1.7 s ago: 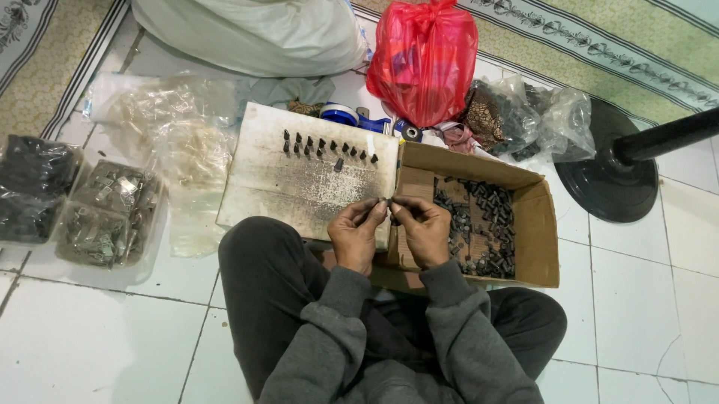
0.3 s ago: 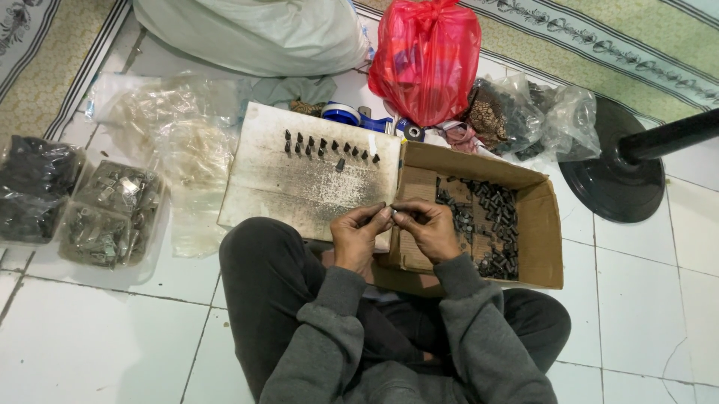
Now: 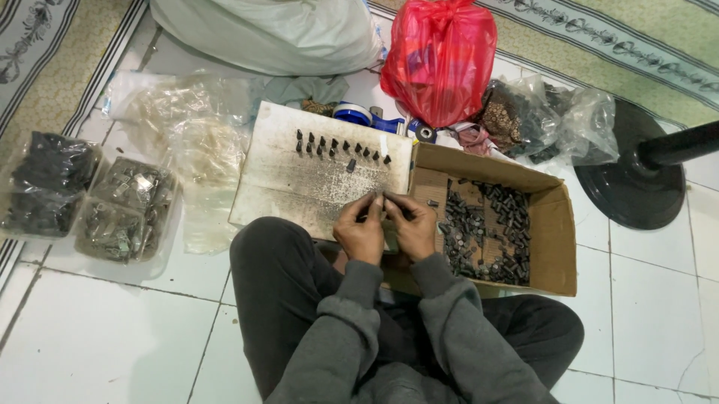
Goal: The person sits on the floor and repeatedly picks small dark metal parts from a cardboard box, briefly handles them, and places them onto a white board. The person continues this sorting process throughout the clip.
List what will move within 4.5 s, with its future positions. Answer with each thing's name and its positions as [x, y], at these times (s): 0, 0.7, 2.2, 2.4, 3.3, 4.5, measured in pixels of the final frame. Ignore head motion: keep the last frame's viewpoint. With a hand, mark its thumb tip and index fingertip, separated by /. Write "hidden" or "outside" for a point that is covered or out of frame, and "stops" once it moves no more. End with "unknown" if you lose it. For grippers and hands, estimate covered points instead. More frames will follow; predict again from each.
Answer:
small dark metal part: [380, 194] [363, 168] [354, 159] stops
left hand: [380, 199]/[370, 194] [358, 181]/[352, 179] [418, 209]/[418, 200] [431, 214]/[430, 199] [423, 223]/[420, 194] [399, 212]/[398, 211]
right hand: [386, 201]/[386, 193] [372, 186]/[378, 186] [441, 239]/[440, 232] [445, 229]/[447, 227] [434, 237]/[433, 233] [430, 227]/[432, 219]

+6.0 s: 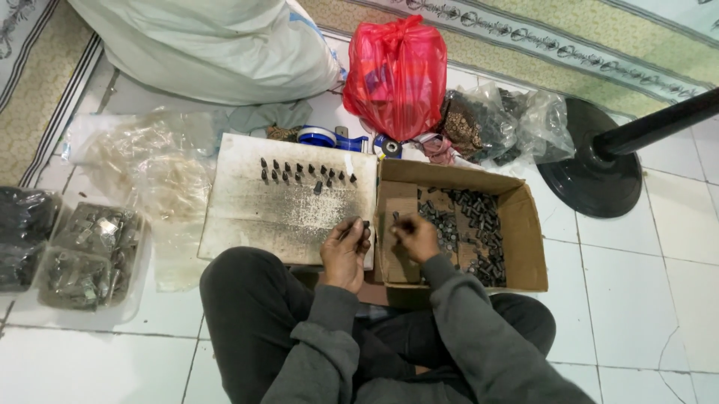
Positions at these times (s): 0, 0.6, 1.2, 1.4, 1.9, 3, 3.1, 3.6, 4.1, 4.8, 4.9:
small dark metal part: [398, 224] [374, 221] [379, 224] [380, 223] [362, 218] [338, 197] stops
left hand: [360, 222]/[357, 223] [370, 219]/[364, 217] [379, 222]/[370, 216] [374, 219]/[368, 216] [362, 220]/[355, 218] [334, 209]/[330, 206] [334, 209]/[330, 205] [402, 215]/[405, 211] [420, 239]/[418, 231] [421, 224]/[419, 218] [430, 223]/[421, 215]
right hand: [393, 232]/[397, 224] [381, 221]/[382, 215] [381, 229]/[381, 220] [385, 226]/[383, 210] [362, 223]/[363, 214] [343, 206]/[358, 178] [343, 206]/[355, 179] [435, 202]/[437, 194] [439, 243]/[437, 238] [444, 241]/[441, 234] [446, 238]/[446, 232]

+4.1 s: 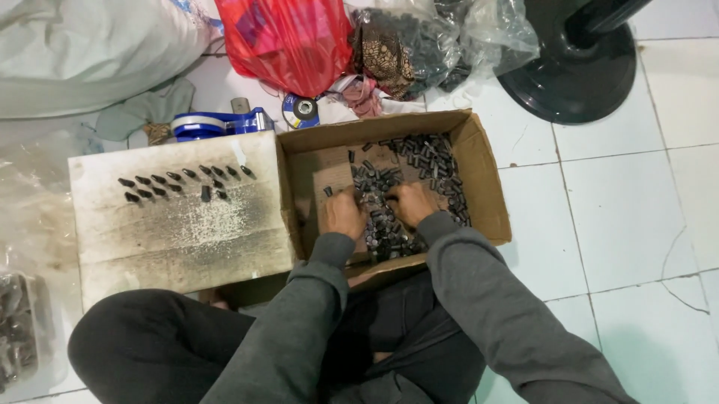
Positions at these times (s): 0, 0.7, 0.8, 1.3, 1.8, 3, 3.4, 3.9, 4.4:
small dark metal part: hidden hidden [394, 190] [327, 212] [232, 255] [242, 252] [241, 233] [234, 227] [236, 222]
left hand: [360, 207]/[357, 198] [357, 190]/[355, 183] [361, 190]/[351, 182] [287, 224]/[285, 213] [262, 241]/[251, 234] [261, 241]/[250, 233] [267, 245]/[275, 245] [261, 252]/[270, 250] [331, 227]/[335, 226]
right hand: [389, 201]/[387, 196] [394, 198]/[391, 191] [394, 195]/[395, 188] [341, 205]/[343, 193] [279, 227]/[279, 218] [274, 234]/[278, 225] [284, 216]/[285, 205] [284, 215]/[286, 209] [391, 188]/[391, 178]

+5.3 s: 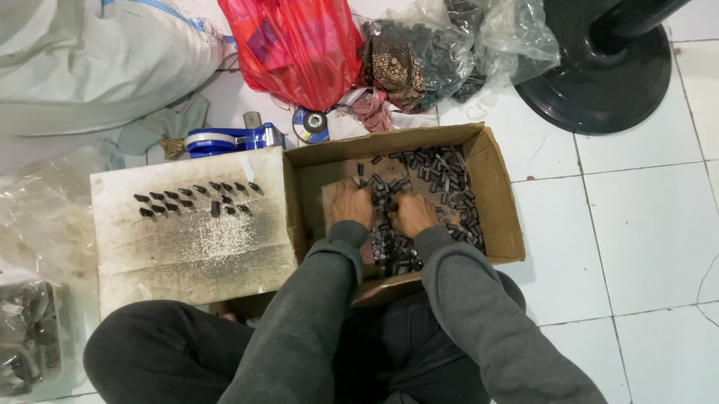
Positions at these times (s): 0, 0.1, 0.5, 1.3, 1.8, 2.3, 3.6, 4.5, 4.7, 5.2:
small dark metal part: hidden hidden [403, 189] [284, 258] [252, 274] [259, 273] [278, 237] [260, 230] stops
left hand: [368, 198]/[367, 199] [369, 196]/[368, 196] [371, 196]/[367, 186] [299, 249]/[295, 238] [282, 257]/[275, 250] [287, 256]/[283, 247] [285, 236]/[280, 225] [278, 231]/[273, 225] [283, 235]/[281, 227] [367, 218]/[363, 206]
right hand: [393, 211]/[396, 208] [394, 211]/[399, 212] [408, 189]/[409, 184] [316, 240]/[318, 230] [298, 250]/[293, 245] [300, 250]/[290, 242] [308, 225]/[303, 217] [300, 223]/[304, 220] [317, 221]/[325, 219] [411, 209]/[408, 203]

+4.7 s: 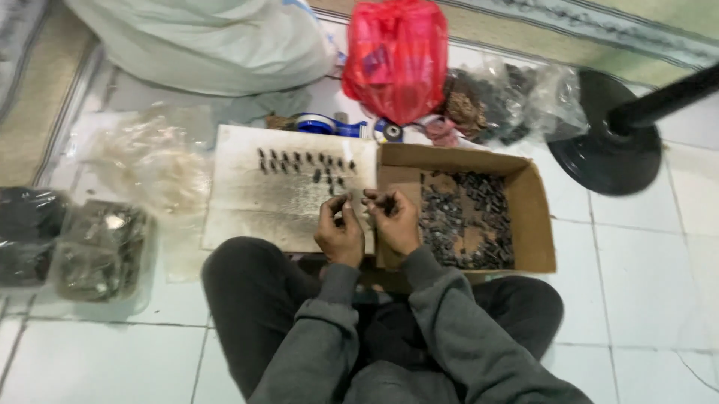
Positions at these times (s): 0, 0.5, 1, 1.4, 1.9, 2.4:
small dark metal part: hidden hidden hidden [435, 214] [436, 199] [388, 208]
left hand: [343, 207]/[343, 199] [400, 218]/[397, 208] [400, 205]/[392, 208] [398, 206]/[394, 201] [406, 207]/[403, 202] [383, 212]/[379, 204]
right hand: [368, 205]/[376, 204] [433, 222]/[431, 217] [424, 230]/[425, 226] [434, 216]/[436, 212] [443, 201]/[442, 198] [395, 206]/[394, 200]

